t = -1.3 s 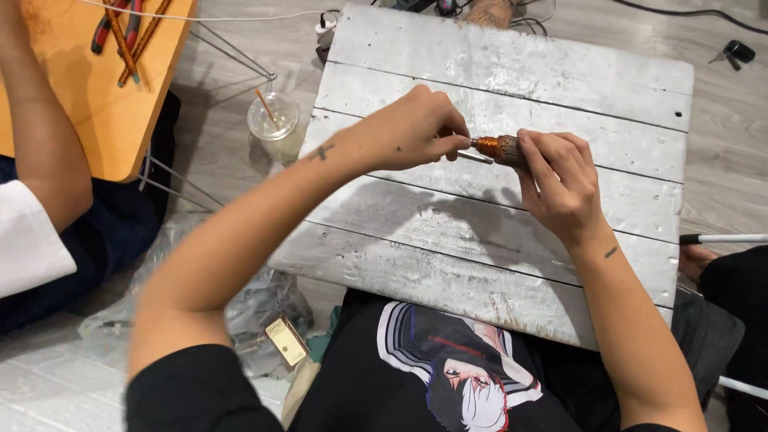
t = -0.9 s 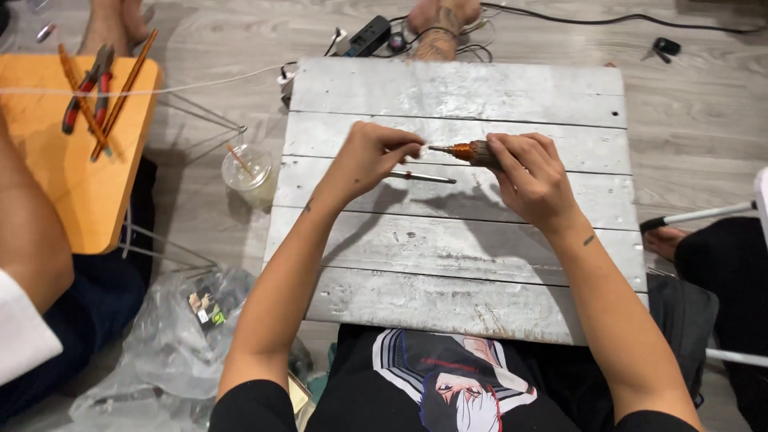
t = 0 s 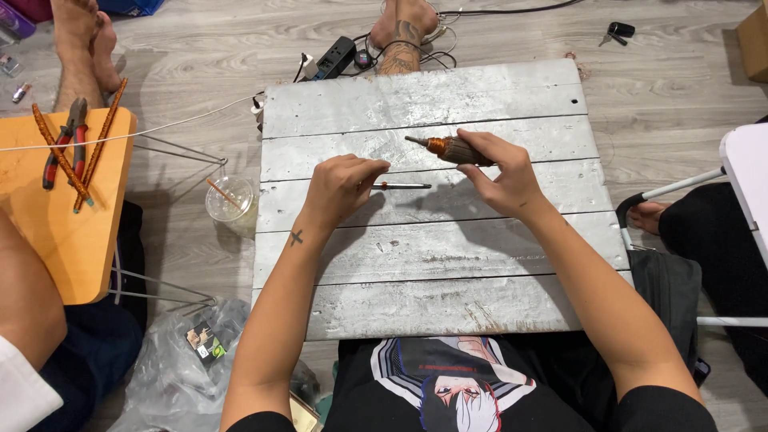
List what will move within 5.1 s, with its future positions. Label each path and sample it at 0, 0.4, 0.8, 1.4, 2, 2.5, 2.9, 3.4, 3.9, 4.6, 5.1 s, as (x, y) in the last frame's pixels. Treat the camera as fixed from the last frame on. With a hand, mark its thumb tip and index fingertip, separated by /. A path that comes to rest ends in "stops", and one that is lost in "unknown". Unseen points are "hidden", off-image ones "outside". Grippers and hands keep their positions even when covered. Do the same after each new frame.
copper-wound motor rotor with metal shaft: (454, 150) (444, 166) (453, 161) (450, 163) (450, 171) (447, 175) (446, 178) (450, 173) (438, 176) (430, 181) (440, 169)
left hand: (379, 165)/(385, 169) (372, 158)/(378, 158) (384, 160)/(386, 156) (399, 174)/(399, 164) (410, 169)/(414, 164) (409, 169)/(411, 167) (413, 168)/(411, 165) (401, 168)/(409, 162) (404, 169)/(410, 162) (405, 173)/(410, 169) (411, 183)/(417, 181)
right hand: (458, 162)/(455, 130) (456, 173)/(442, 146) (468, 161)/(442, 141) (441, 181)/(437, 147) (437, 188)/(436, 149) (435, 192)/(430, 161) (434, 193)/(432, 161) (437, 186)/(437, 155) (428, 191)/(428, 157) (427, 195)/(424, 161) (434, 184)/(436, 146)

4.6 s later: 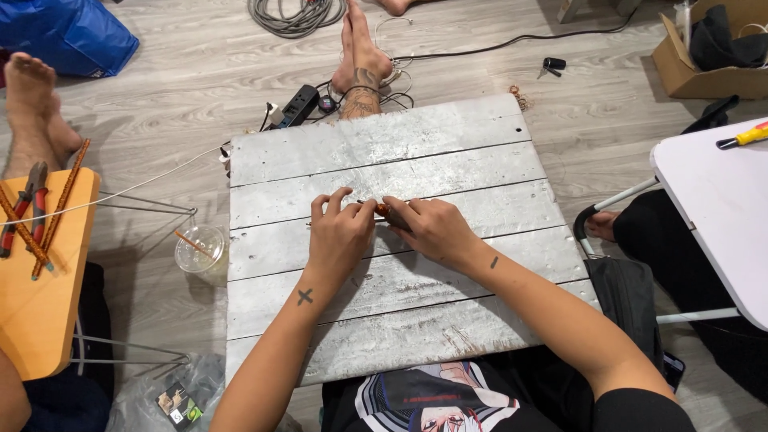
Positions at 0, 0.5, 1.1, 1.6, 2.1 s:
copper-wound motor rotor with metal shaft: (394, 214) (402, 202) (423, 182) (422, 211) (442, 188)
left hand: (370, 209)/(374, 205) (376, 217)/(381, 215) (380, 216)/(374, 214) (345, 196)/(340, 204) (273, 175)/(274, 182)
right hand: (393, 227)/(386, 196) (399, 216)/(397, 182) (416, 193)/(421, 163) (421, 220)/(411, 203) (438, 199)/(431, 178)

